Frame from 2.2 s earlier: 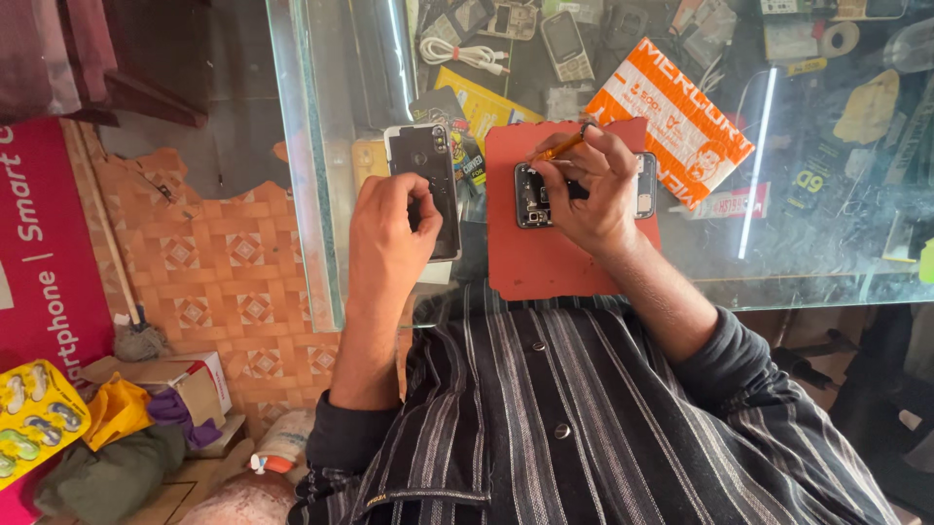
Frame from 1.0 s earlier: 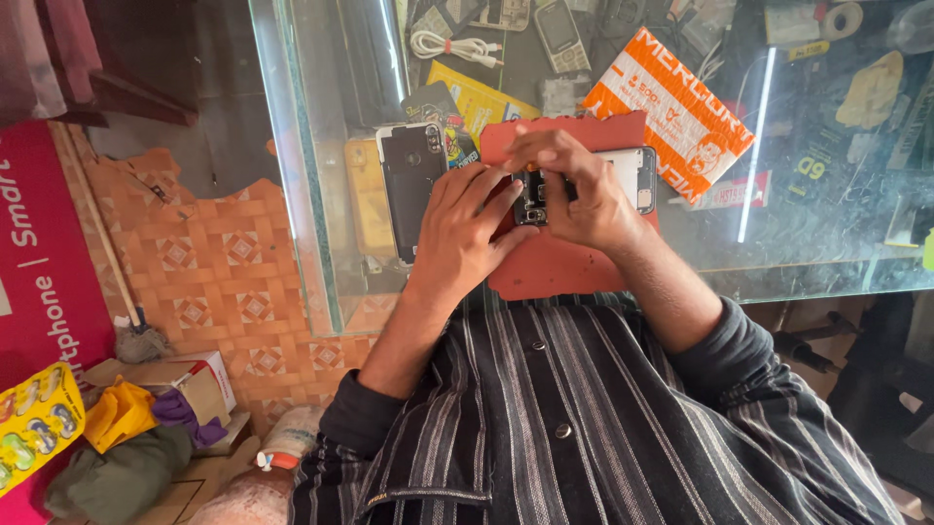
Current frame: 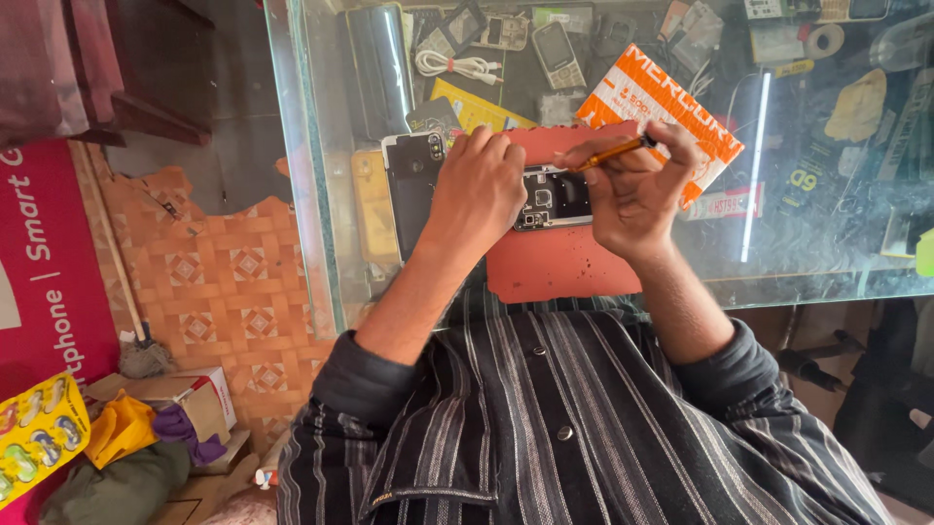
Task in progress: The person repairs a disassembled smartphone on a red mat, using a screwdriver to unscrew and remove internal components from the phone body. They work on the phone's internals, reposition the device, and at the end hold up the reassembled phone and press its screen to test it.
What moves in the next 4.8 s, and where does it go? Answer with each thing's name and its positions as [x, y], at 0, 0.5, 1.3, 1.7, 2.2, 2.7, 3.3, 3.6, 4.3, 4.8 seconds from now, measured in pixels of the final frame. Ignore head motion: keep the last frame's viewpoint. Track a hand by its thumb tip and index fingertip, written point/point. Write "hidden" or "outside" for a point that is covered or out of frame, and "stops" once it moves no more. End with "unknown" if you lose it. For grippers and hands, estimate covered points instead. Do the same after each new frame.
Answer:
orange precision screwdriver: [613, 152] [581, 198] [559, 227] [544, 235] [548, 236] [544, 243] [542, 230] [542, 230] [548, 214] [604, 191]
left hand: [513, 178]/[509, 169] [500, 170]/[498, 166] [421, 205]/[415, 194] [416, 214]/[417, 196] [522, 233]/[508, 172] [524, 233]/[500, 173] [526, 236]/[499, 178] [525, 237]/[500, 175] [524, 231]/[505, 180] [525, 234]/[525, 226]
right hand: [592, 167]/[647, 125] [568, 212]/[621, 176] [548, 235]/[577, 226] [531, 237]/[550, 236] [538, 238]/[555, 234] [549, 256]/[542, 261] [525, 232]/[541, 228] [525, 236]/[544, 227] [537, 223]/[564, 197] [590, 204]/[633, 173]

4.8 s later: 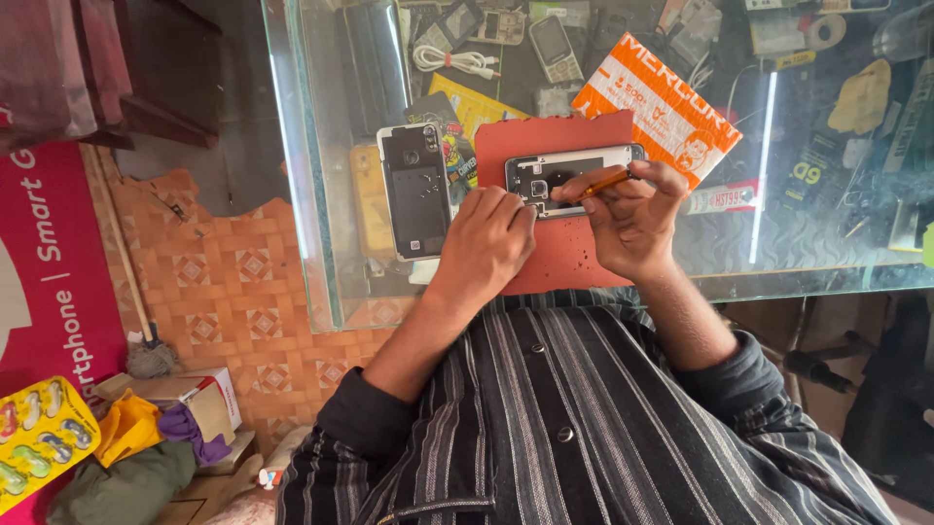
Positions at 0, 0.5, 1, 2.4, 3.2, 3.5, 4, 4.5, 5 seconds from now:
orange precision screwdriver: [603, 184] [606, 180] [604, 179] [521, 230] [528, 216] [530, 217] [522, 216] [584, 193] [715, 154]
left hand: [524, 229]/[524, 221] [523, 223]/[521, 218] [522, 224]/[518, 219] [412, 202]/[410, 191] [507, 232]/[499, 207] [509, 233]/[499, 209] [512, 231]/[500, 207] [510, 227]/[503, 221] [502, 224]/[499, 214]
right hand: [589, 198]/[631, 165] [590, 197]/[638, 153] [589, 196]/[640, 149] [525, 240]/[536, 240] [510, 227]/[548, 227] [512, 232]/[539, 208] [528, 237]/[541, 210] [570, 204]/[608, 180] [684, 177]/[754, 136]

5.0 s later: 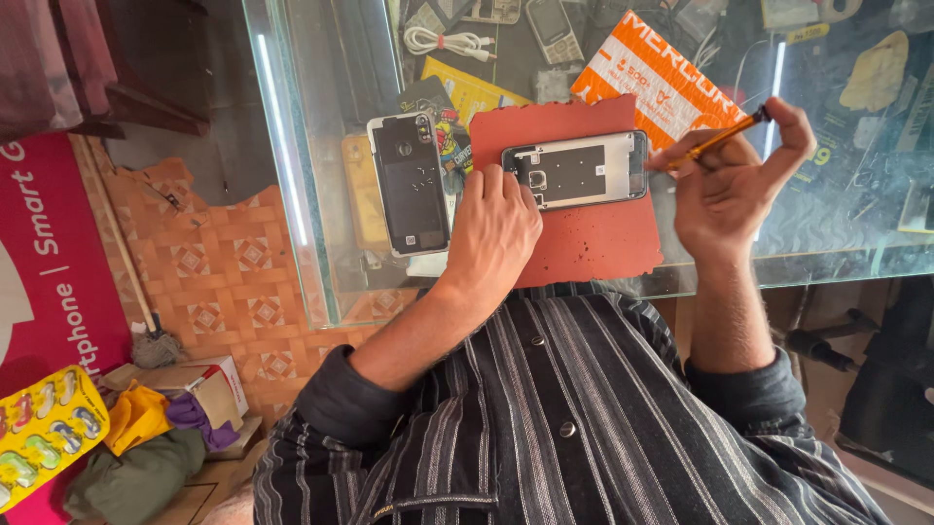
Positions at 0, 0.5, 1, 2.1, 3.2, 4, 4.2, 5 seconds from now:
orange precision screwdriver: [721, 137] [655, 150] [659, 163] [658, 193] [632, 190] [602, 207] [583, 205] [609, 209]
opened smartphone body: [575, 171] [570, 175] [563, 180] [559, 172] [555, 171] [532, 181] stops
left hand: [501, 213]/[498, 202] [518, 226]/[498, 215] [417, 192]/[415, 182] [585, 210]/[584, 178] [579, 224]/[573, 170] [562, 219]/[565, 186] [555, 219]/[566, 187] [569, 219]/[569, 204]
right hand: [689, 162]/[763, 119] [652, 164]/[656, 124] [652, 162]/[653, 141] [647, 200]/[702, 191] [604, 200]/[652, 185] [600, 215]/[624, 210] [591, 206]/[612, 192] [608, 215]/[639, 197]

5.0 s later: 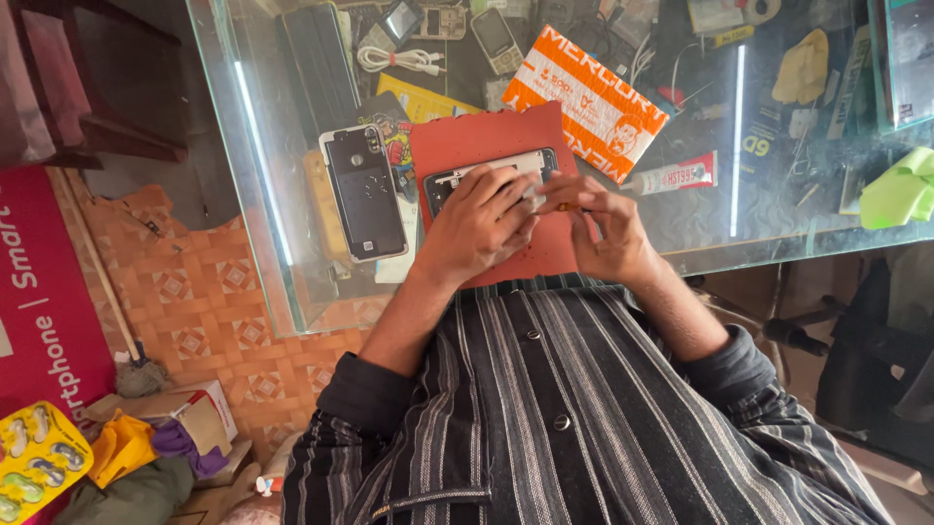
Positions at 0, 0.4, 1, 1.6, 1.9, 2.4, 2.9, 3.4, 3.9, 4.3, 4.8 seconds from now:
orange precision screwdriver: [563, 207] [591, 182] [596, 185] [567, 201] [578, 202] [577, 199] [569, 202] [574, 195] [565, 204] [590, 198] [632, 166]
left hand: [529, 219]/[527, 205] [541, 221]/[544, 203] [541, 206]/[536, 197] [536, 217]/[527, 202] [431, 201]/[425, 190] [362, 202]/[358, 192] [536, 225]/[530, 201] [540, 211]/[540, 193] [536, 210]/[539, 191] [540, 210]/[542, 192] [546, 205]/[542, 197]
right hand: [566, 214]/[586, 194] [581, 198]/[621, 154] [585, 199]/[632, 155] [571, 210]/[597, 187] [561, 208]/[591, 195] [561, 200]/[593, 186] [573, 210]/[588, 190] [563, 199]/[581, 172] [566, 217]/[587, 195] [586, 204]/[613, 182] [613, 183]/[667, 137]

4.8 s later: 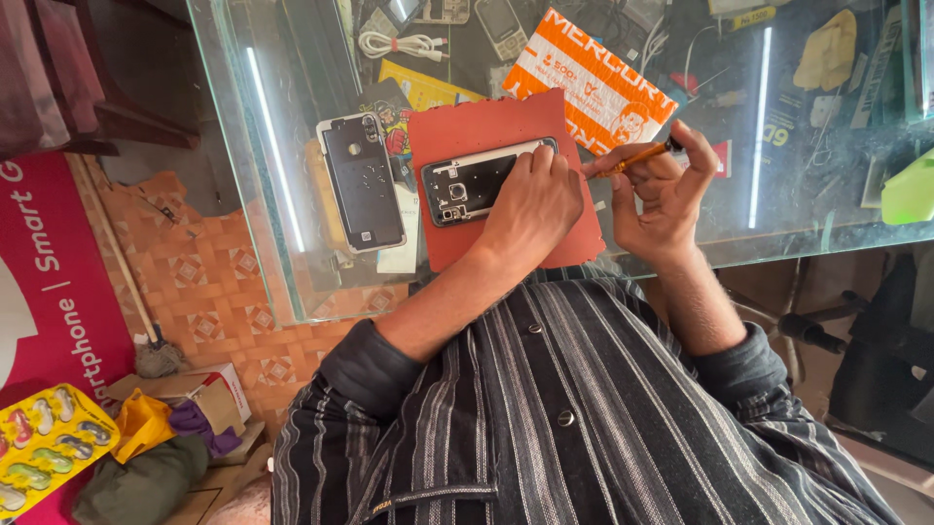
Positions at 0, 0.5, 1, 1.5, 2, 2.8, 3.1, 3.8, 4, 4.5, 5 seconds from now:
orange precision screwdriver: [639, 156] [604, 162] [578, 173] [589, 167] [574, 169] [587, 161] [615, 148] [612, 152] [589, 160] [557, 175] [561, 175]
left hand: [551, 195]/[547, 187] [476, 171]/[469, 167] [374, 185]/[361, 176] [412, 188]/[413, 172] [544, 213]/[548, 191] [546, 204]/[542, 193] [546, 187]/[547, 171] [534, 173]/[525, 162] [474, 169]/[462, 160] [372, 196]/[362, 183] [496, 214]/[486, 188]
right hand: [620, 174]/[676, 126] [586, 179]/[637, 153] [558, 176]/[596, 171] [564, 164]/[600, 141] [570, 182]/[595, 148] [568, 169]/[603, 134] [605, 159]/[653, 117] [590, 171]/[657, 133] [568, 179]/[617, 150] [543, 177]/[563, 170] [552, 175]/[574, 161]

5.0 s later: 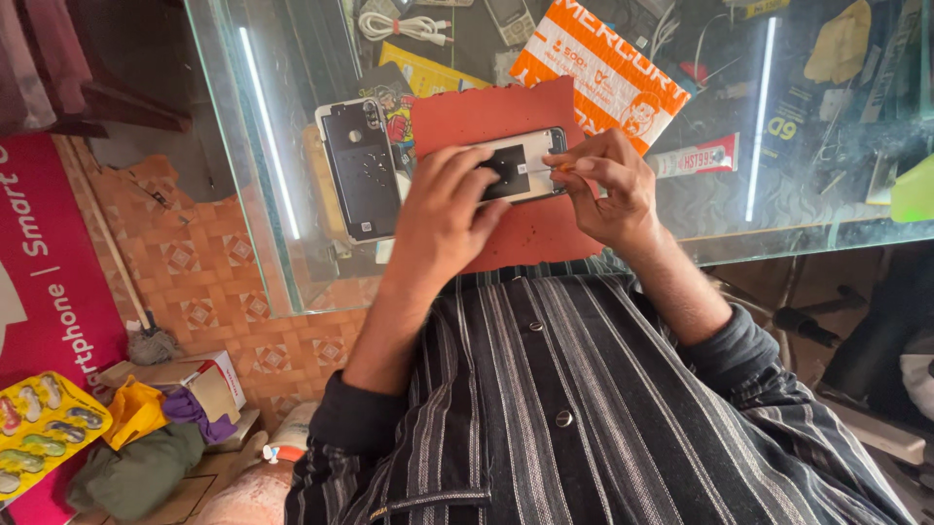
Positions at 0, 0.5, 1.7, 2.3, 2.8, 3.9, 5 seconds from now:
orange precision screwdriver: [566, 166] [562, 173] [574, 169] [568, 169] [567, 168] [616, 131] [573, 155]
left hand: [499, 204]/[489, 178] [543, 202]/[536, 178] [545, 199]/[537, 178] [545, 201]/[537, 179] [544, 202]/[536, 183] [541, 166]/[539, 155] [399, 182]/[398, 168]
right hand: [556, 166]/[581, 152] [561, 172]/[571, 164] [565, 172]/[585, 159] [548, 173]/[578, 159] [563, 170]/[580, 152] [598, 145]/[661, 97] [568, 163]/[587, 150]

